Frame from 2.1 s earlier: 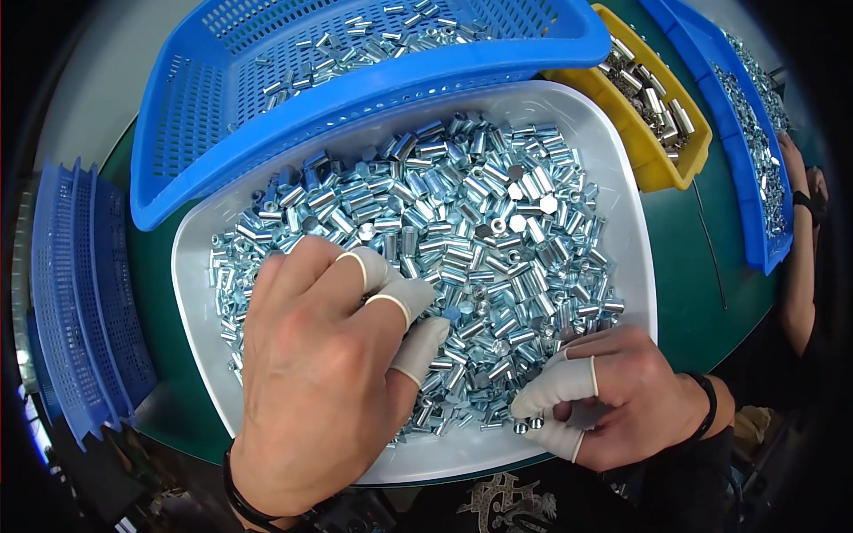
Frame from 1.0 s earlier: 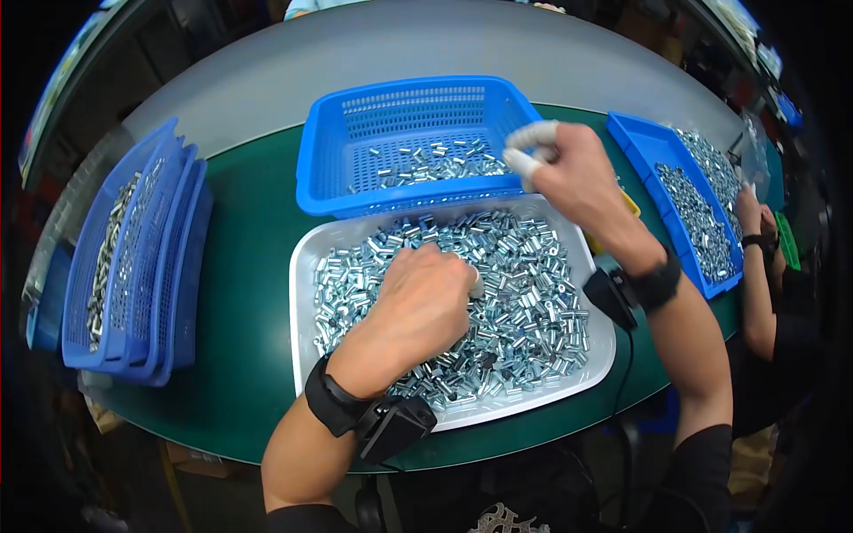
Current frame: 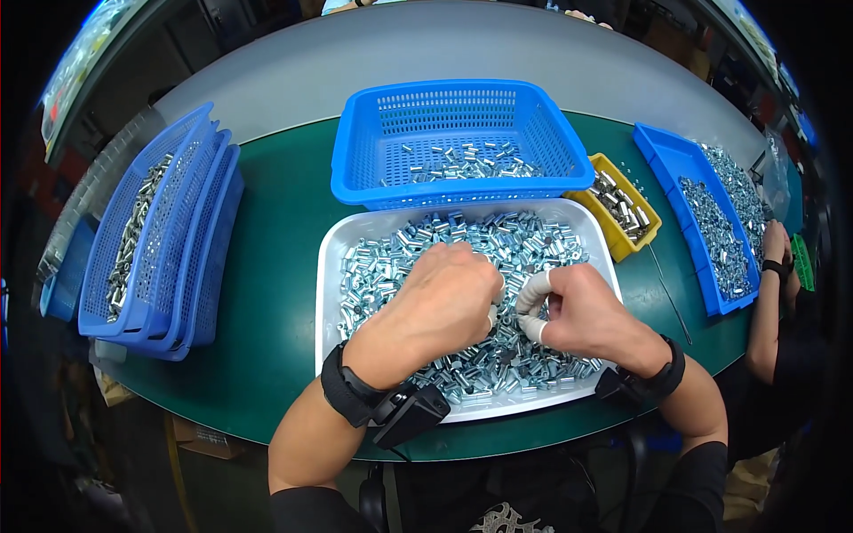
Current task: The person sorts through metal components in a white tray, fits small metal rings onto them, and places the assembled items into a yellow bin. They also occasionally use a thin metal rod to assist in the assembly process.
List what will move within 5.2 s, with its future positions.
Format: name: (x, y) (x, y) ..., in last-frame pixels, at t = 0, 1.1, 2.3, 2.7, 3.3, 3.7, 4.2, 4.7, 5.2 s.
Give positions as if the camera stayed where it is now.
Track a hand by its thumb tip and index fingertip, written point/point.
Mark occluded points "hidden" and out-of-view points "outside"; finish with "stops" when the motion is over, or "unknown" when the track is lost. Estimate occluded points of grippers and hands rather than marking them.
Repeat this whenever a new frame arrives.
bunch of silver metal spacers: hidden (536, 322) hidden (549, 343) (532, 412) (535, 421) (527, 408) (512, 156) hidden
left hand: (472, 307)/(485, 297) (525, 342)/(558, 295) (535, 333)/(564, 305) (531, 336)/(559, 293) (462, 289)/(462, 254) (459, 294)/(463, 257) (467, 295)/(465, 263) (463, 284)/(455, 257) (451, 274)/(431, 249)
right hand: (526, 324)/(524, 312) (542, 322)/(529, 314) (549, 333)/(536, 319) (542, 353)/(543, 332) (535, 420)/(523, 400) (538, 427)/(527, 408) (528, 413)/(520, 396) (508, 165)/(510, 156) (500, 182)/(507, 176)

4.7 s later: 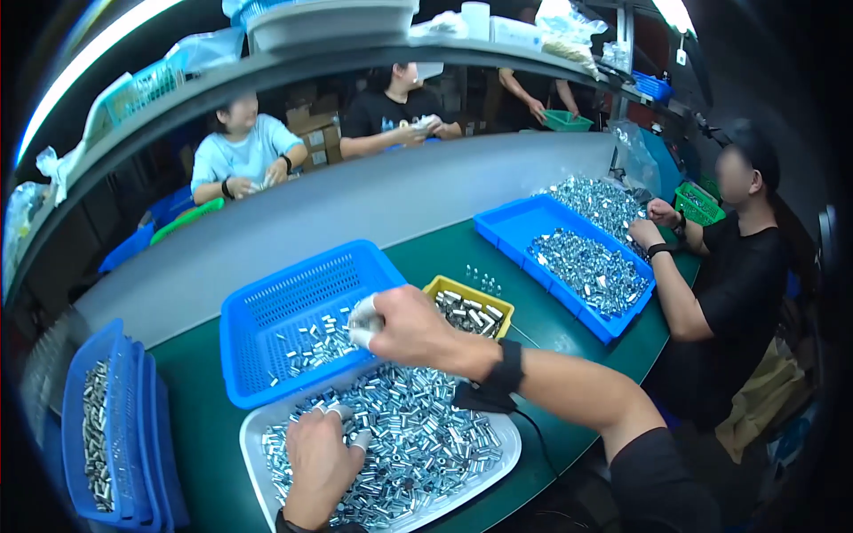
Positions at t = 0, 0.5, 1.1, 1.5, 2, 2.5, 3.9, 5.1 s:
bunch of silver metal spacers: hidden hidden hidden hidden hidden hidden (408, 431) (429, 467)
left hand: (361, 437)/(346, 419) (349, 432)/(325, 418) (340, 419)/(321, 410) (345, 423)/(327, 410) (345, 424)/(330, 416) (351, 421)/(327, 405) (407, 450)/(403, 428) (421, 477)/(429, 451)
right hand: (355, 334)/(357, 322) (355, 350)/(361, 339) (423, 463)/(412, 448) (393, 474)/(399, 456) (401, 486)/(398, 462) (405, 483)/(393, 471) (412, 437)/(413, 428) (435, 478)/(433, 458)

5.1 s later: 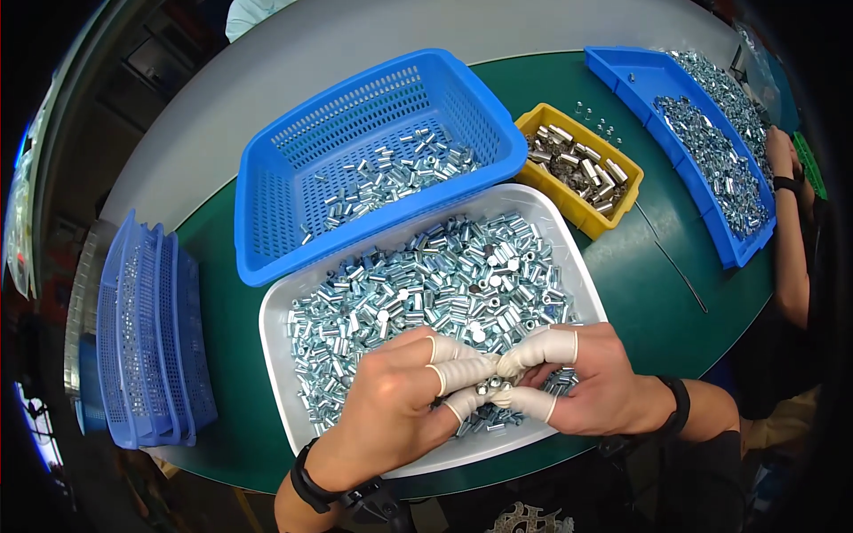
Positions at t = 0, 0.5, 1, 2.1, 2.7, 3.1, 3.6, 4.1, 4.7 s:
bunch of silver metal spacers: (493, 385) (510, 413) (513, 440) (518, 442) (517, 375) (454, 143) hidden hidden hidden
left hand: (478, 393)/(498, 363) (478, 422)/(500, 388) (478, 451)/(466, 444) (474, 466)/(466, 439) (402, 297)/(385, 290) (392, 285)/(373, 273) (404, 297)/(376, 274) (400, 293)/(383, 278) (453, 402)/(441, 365)
right hand: (496, 402)/(501, 375) (514, 416)/(509, 395) (527, 442)/(508, 426) (522, 450)/(507, 435) (511, 392)/(500, 377) (449, 154)/(449, 148) (442, 258)/(435, 232) (490, 371)/(469, 347) (494, 368)/(477, 354)

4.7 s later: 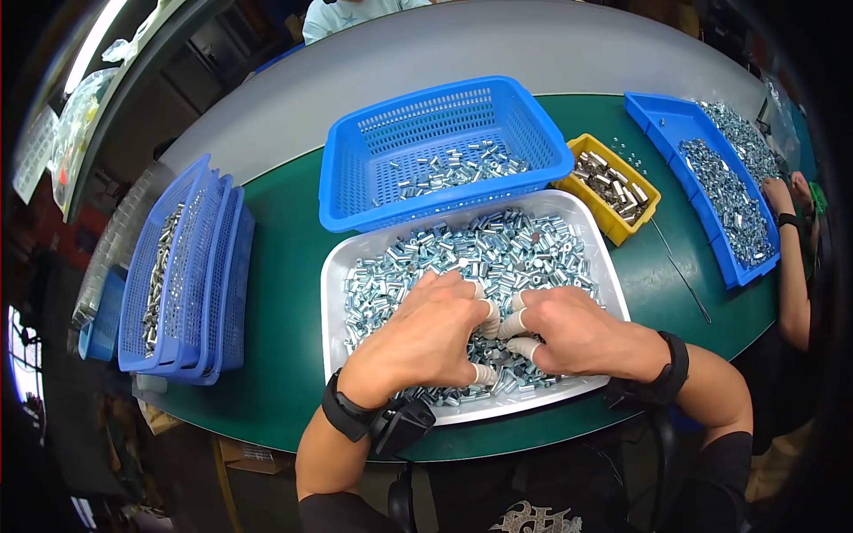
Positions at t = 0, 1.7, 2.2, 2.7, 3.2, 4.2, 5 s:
bunch of silver metal spacers: hidden (517, 313) (518, 314) (527, 314) (531, 321) (542, 364) (550, 394)
left hand: (487, 369)/(481, 333) (497, 333)/(515, 318) (496, 333)/(517, 314) (507, 326)/(514, 308) (514, 332)/(518, 314) (530, 391)/(535, 317) (450, 301)/(445, 265)
right hand: (524, 346)/(511, 333) (522, 317)/(516, 319) (525, 314)/(510, 318) (531, 320)/(515, 315) (529, 330)/(513, 316) (538, 377)/(519, 359) (556, 402)/(537, 386)

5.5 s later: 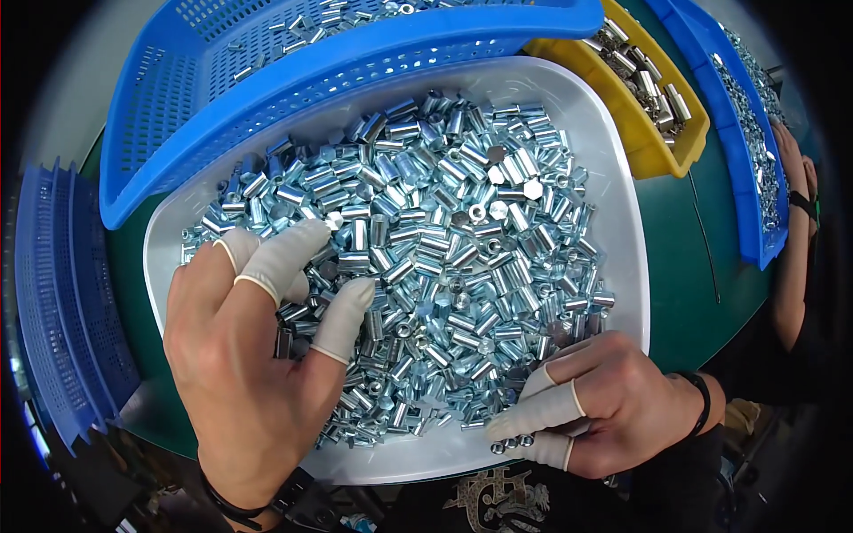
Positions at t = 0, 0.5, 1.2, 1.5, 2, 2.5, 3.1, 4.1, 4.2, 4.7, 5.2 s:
bunch of silver metal spacers: (512, 444) (507, 435) outside hidden hidden hidden hidden hidden hidden hidden hidden
bunch of silver metal spacers: hidden hidden hidden hidden (417, 265) (431, 238) hidden (484, 345) (483, 366) (485, 454) (488, 465)
left hand: (337, 295)/(311, 233) (342, 284)/(320, 229) (380, 270)/(381, 250) (369, 266)/(365, 244) (351, 275)/(375, 242) (336, 231)/(322, 204) (357, 227)/(334, 201) (453, 371)/(433, 356) (449, 380)/(429, 367) (311, 279)/(288, 265) (268, 259)/(244, 225)
right hand: (527, 448)/(497, 432) (517, 446)/(489, 427) outside (408, 109)/(423, 78) (424, 290)/(416, 247) (444, 252)/(430, 236) (467, 264)/(462, 246) (478, 362)/(456, 327) (481, 377)/(458, 349) (493, 452)/(466, 439) (502, 465)/(464, 459)

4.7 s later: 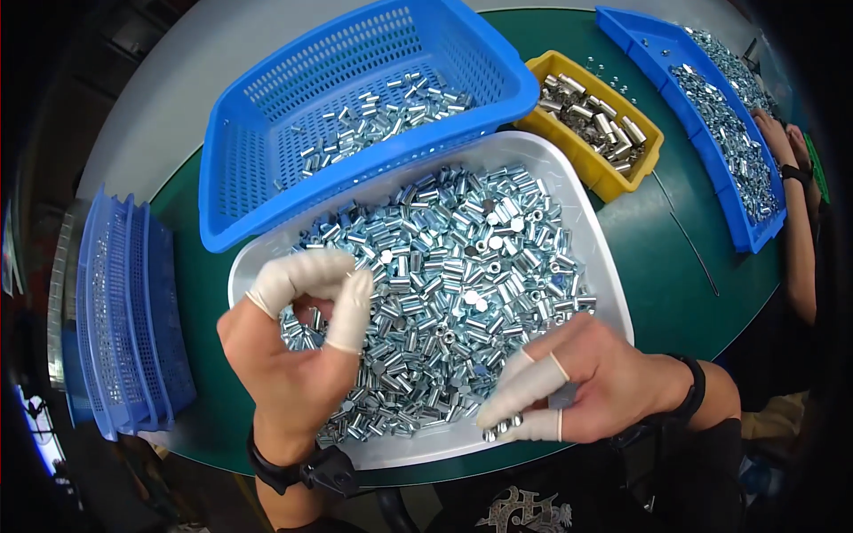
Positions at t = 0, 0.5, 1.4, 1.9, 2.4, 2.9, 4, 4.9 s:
bunch of silver metal spacers: (503, 428) (506, 441) (513, 417) (486, 251) hidden hidden hidden hidden
left hand: (374, 288)/(361, 276) (344, 278)/(330, 255) (353, 267)/(332, 249) (367, 256)/(349, 230) (336, 276)/(332, 272) (331, 284)/(314, 296) (426, 305)/(416, 282) (461, 343)/(460, 315)
right hand: (510, 429)/(485, 412) (519, 443)/(485, 433) (520, 431)/(492, 415) (491, 274)/(478, 251) (420, 121)/(429, 101) (461, 385)/(437, 363) (500, 305)/(510, 293) (475, 308)/(468, 312)

